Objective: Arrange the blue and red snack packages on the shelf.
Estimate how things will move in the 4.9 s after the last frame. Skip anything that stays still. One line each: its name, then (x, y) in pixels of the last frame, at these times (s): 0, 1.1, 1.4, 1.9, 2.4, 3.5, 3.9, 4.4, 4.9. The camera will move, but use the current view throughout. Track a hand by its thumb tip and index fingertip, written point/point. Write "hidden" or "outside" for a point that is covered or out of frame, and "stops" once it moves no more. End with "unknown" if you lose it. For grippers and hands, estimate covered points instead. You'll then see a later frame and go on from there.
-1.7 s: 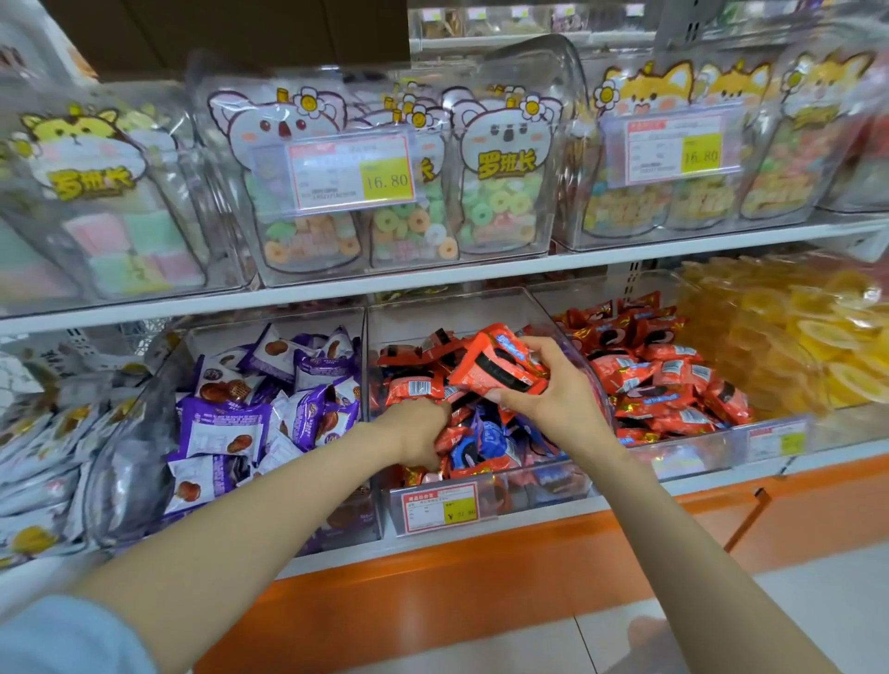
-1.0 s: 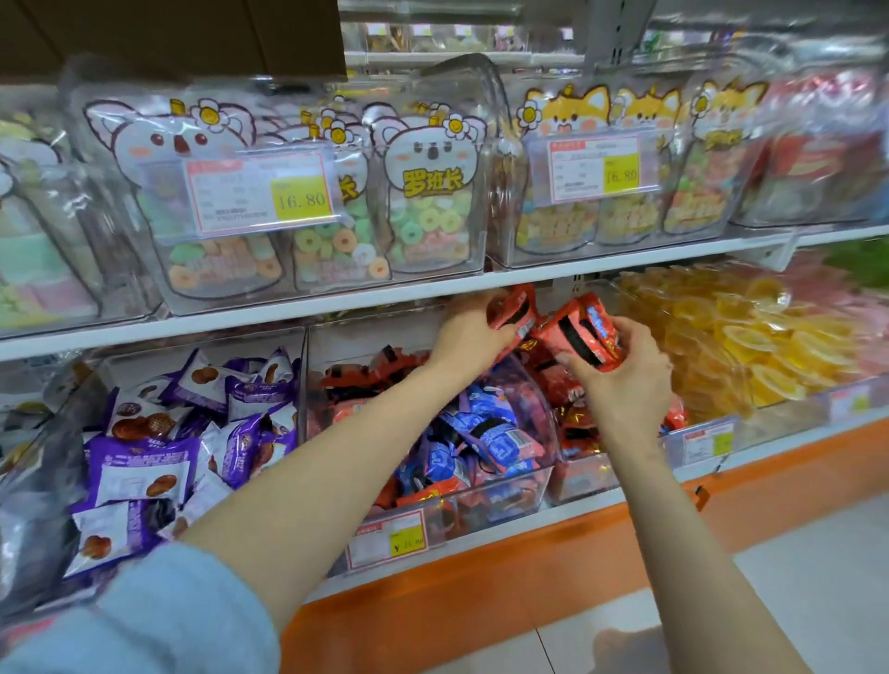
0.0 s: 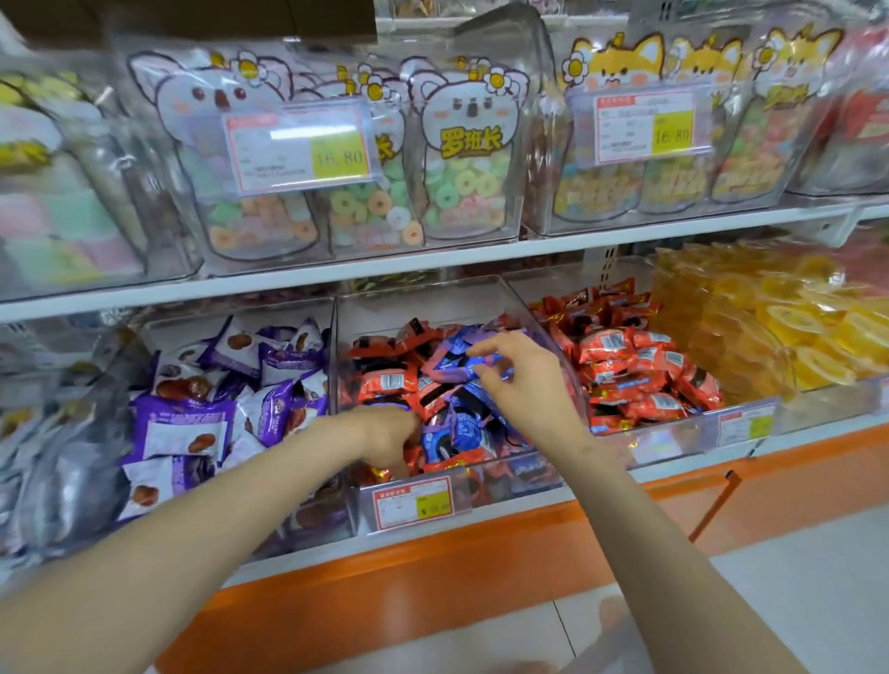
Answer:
red cookie packet: hidden (381, 352) (397, 336) hidden hidden hidden hidden hidden hidden
red cookie packet: hidden hidden (444, 387) (648, 328) stops
red cookie packet: hidden hidden hidden hidden hidden (401, 363) (486, 338) (511, 338) (526, 328)
red cookie packet: hidden hidden hidden hidden (429, 396) (429, 396) (429, 396) (432, 389) (456, 343)
left hand: (406, 476)/(406, 443) (387, 361)/(374, 337) (405, 340)/(389, 321) (592, 299)/(567, 274) (395, 346)/(396, 330) (413, 360)/(417, 333) (428, 364)/(425, 337) (434, 402)/(410, 368) (460, 351)/(444, 317)
right hand: (479, 363)/(467, 350) (429, 455)/(426, 454) (471, 355)/(475, 357) (660, 310)/(664, 296) (531, 332)/(518, 328) (463, 362)/(459, 334) (466, 356)/(484, 337) (492, 350)/(532, 349) (513, 347)/(544, 317)

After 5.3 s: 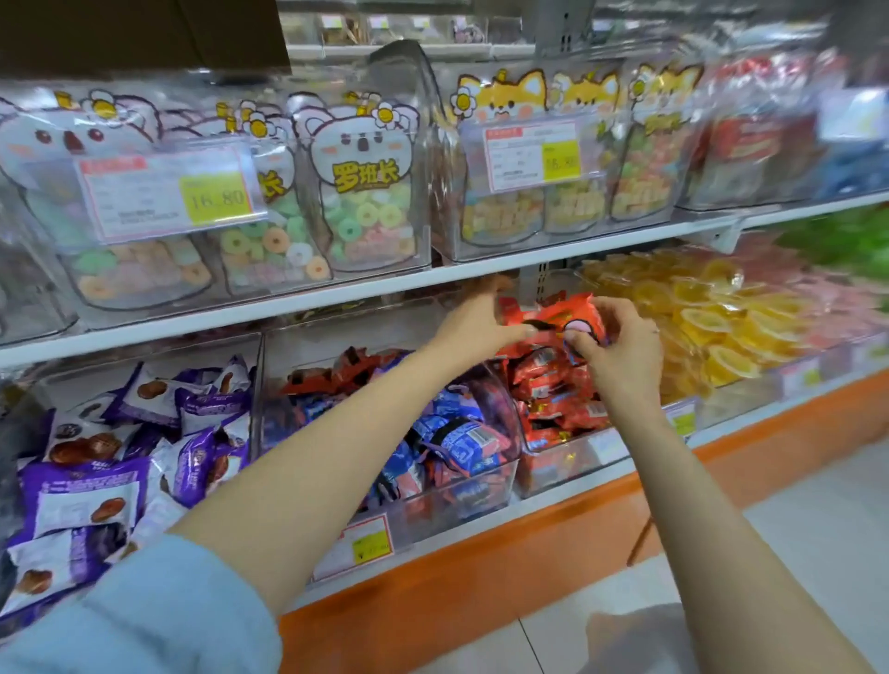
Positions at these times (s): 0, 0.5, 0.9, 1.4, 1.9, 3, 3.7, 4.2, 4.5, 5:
red cookie packet: hidden hidden hidden (351, 371) (389, 359) (505, 318) hidden hidden hidden hidden
red cookie packet: hidden hidden hidden hidden hidden (442, 353) (527, 368) stops
left hand: (539, 329)/(514, 284) (348, 359)/(340, 339) (357, 394)/(341, 355) (335, 377)/(329, 367) (335, 410)/(330, 363) (446, 369)/(436, 334) (509, 362)/(503, 357) (330, 366)/(329, 358) (359, 393)/(364, 345) (367, 394)/(390, 355)
right hand: (567, 330)/(588, 302) (485, 352)/(495, 318) (400, 385)/(395, 355) (369, 393)/(382, 323) (395, 374)/(404, 348) (507, 339)/(517, 326) (553, 350)/(554, 336) (446, 354)/(440, 347) (429, 354)/(420, 351) (420, 356)/(410, 354)

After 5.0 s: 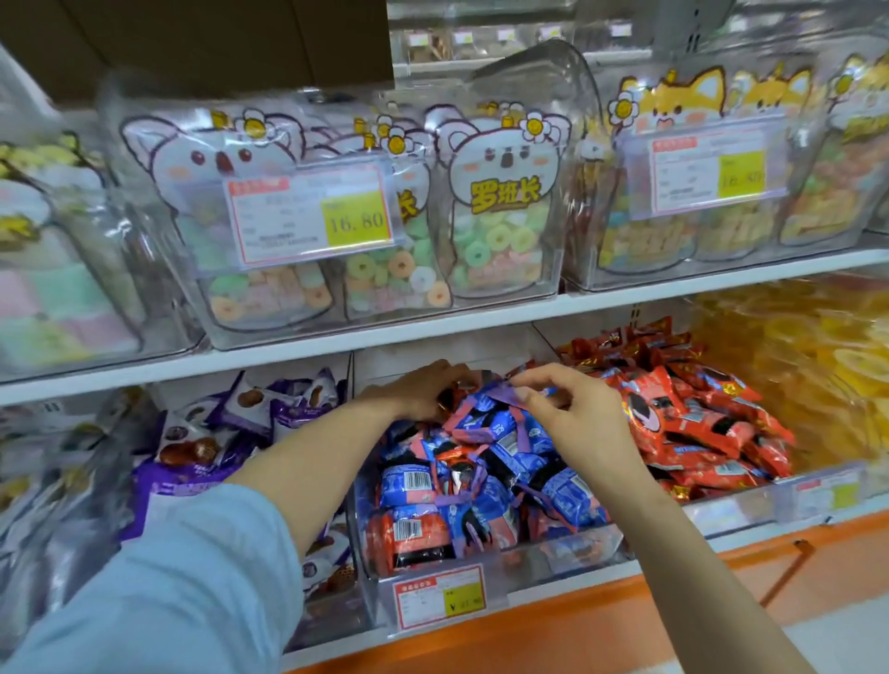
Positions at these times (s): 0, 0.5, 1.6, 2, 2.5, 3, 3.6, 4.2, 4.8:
red cookie packet: hidden (431, 400) (610, 395) (710, 378) hidden hidden hidden hidden hidden
red cookie packet: hidden hidden (546, 389) (643, 381) hidden hidden hidden hidden hidden
red cookie packet: (411, 534) (411, 534) (411, 534) (411, 534) (411, 534) (411, 534) (420, 546) (490, 397) (531, 389)
left hand: (450, 417)/(474, 377) (422, 409)/(436, 390) (562, 415)/(542, 374) (640, 403)/(619, 361) (441, 398)/(436, 368) (438, 487)/(439, 468) (427, 569)/(414, 528) (456, 406)/(448, 387) (450, 460)/(453, 433)
right hand: (523, 388)/(512, 385) (507, 396)/(497, 393) (583, 399)/(638, 356) (678, 392)/(713, 354) (567, 393)/(563, 360) (530, 396)/(522, 378) (505, 421)/(494, 409) (483, 424)/(485, 400) (519, 415)/(528, 399)

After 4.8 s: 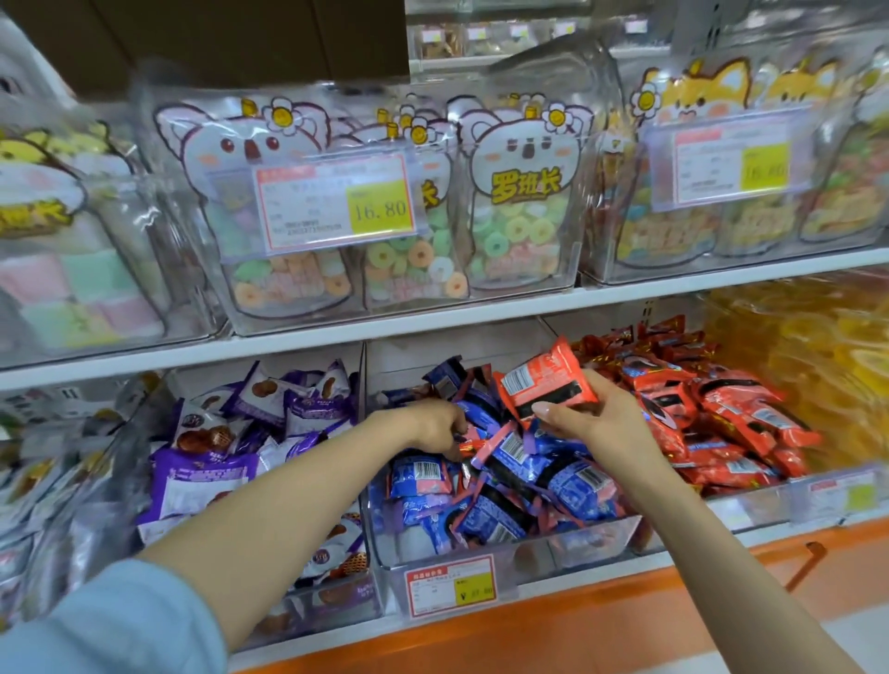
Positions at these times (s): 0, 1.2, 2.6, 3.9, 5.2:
red cookie packet: (545, 382) (519, 399) hidden hidden hidden
red cookie packet: (465, 442) (468, 383) hidden hidden hidden
left hand: (460, 453)/(463, 427) (449, 379)/(441, 381) (518, 437)/(520, 413) (496, 508)/(477, 482) (503, 518)/(509, 495)
right hand: (531, 409)/(540, 393) (513, 421)/(518, 402) (655, 409)/(669, 389) (626, 388)/(613, 372) (587, 402)/(570, 394)

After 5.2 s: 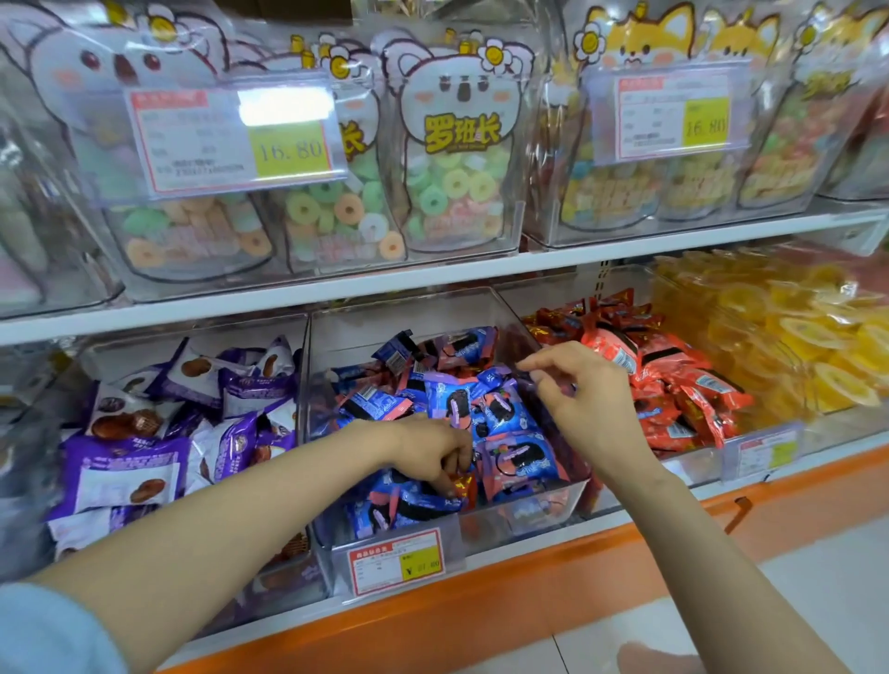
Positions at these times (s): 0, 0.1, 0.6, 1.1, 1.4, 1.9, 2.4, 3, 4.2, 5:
red cookie packet: (467, 485) (470, 479) (510, 388) (560, 357) (555, 352) (562, 353) (557, 352) (558, 347) (561, 345) (709, 331)
red cookie packet: hidden hidden hidden hidden hidden hidden (483, 359) (483, 359) (475, 357) (607, 291)
bunch of blue cookie packets: (444, 428) (444, 428) (444, 428) (442, 433) (445, 438) (442, 438) (436, 442) (431, 434) (455, 448) (455, 448)
left hand: (456, 491)/(462, 469) (461, 484)/(459, 461) (482, 399)/(481, 369) (484, 461)/(491, 411) (452, 448)/(447, 407) (468, 427)/(501, 398) (454, 385)/(458, 369) (427, 387)/(430, 344) (465, 371)/(485, 350) (611, 316)/(596, 275)
right hand: (537, 372)/(520, 365) (530, 374)/(513, 367) (495, 399)/(505, 375) (555, 364)/(569, 344) (550, 357)/(564, 338) (556, 355)/(572, 335) (551, 354)/(567, 336) (553, 350)/(567, 334) (558, 347)/(572, 334) (694, 330)/(720, 310)

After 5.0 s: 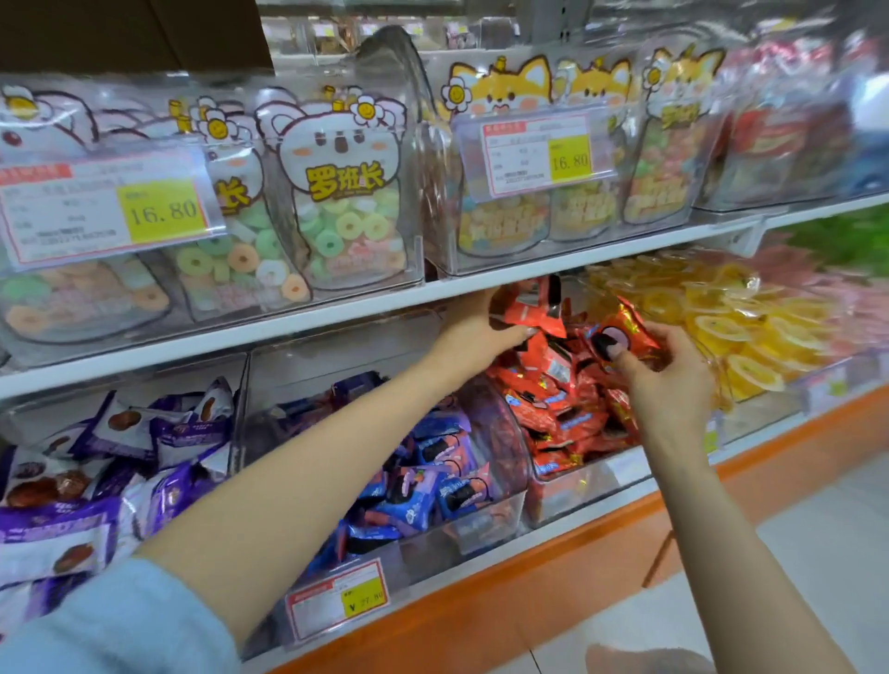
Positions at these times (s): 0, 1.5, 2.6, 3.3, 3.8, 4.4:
red cookie packet: (529, 307) (502, 327) hidden hidden hidden hidden
bunch of blue cookie packets: (410, 479) (400, 463) (379, 460) (364, 461) (371, 463) (363, 465)
left hand: (536, 331)/(521, 292) (401, 435)/(400, 393) (373, 431)/(379, 391) (323, 395)/(307, 374) (359, 474)/(356, 450) (316, 505)/(325, 474)
right hand: (610, 338)/(633, 317) (517, 359)/(526, 330) (431, 396)/(411, 379) (441, 440)/(417, 394) (428, 416)/(414, 365) (449, 455)/(407, 425)

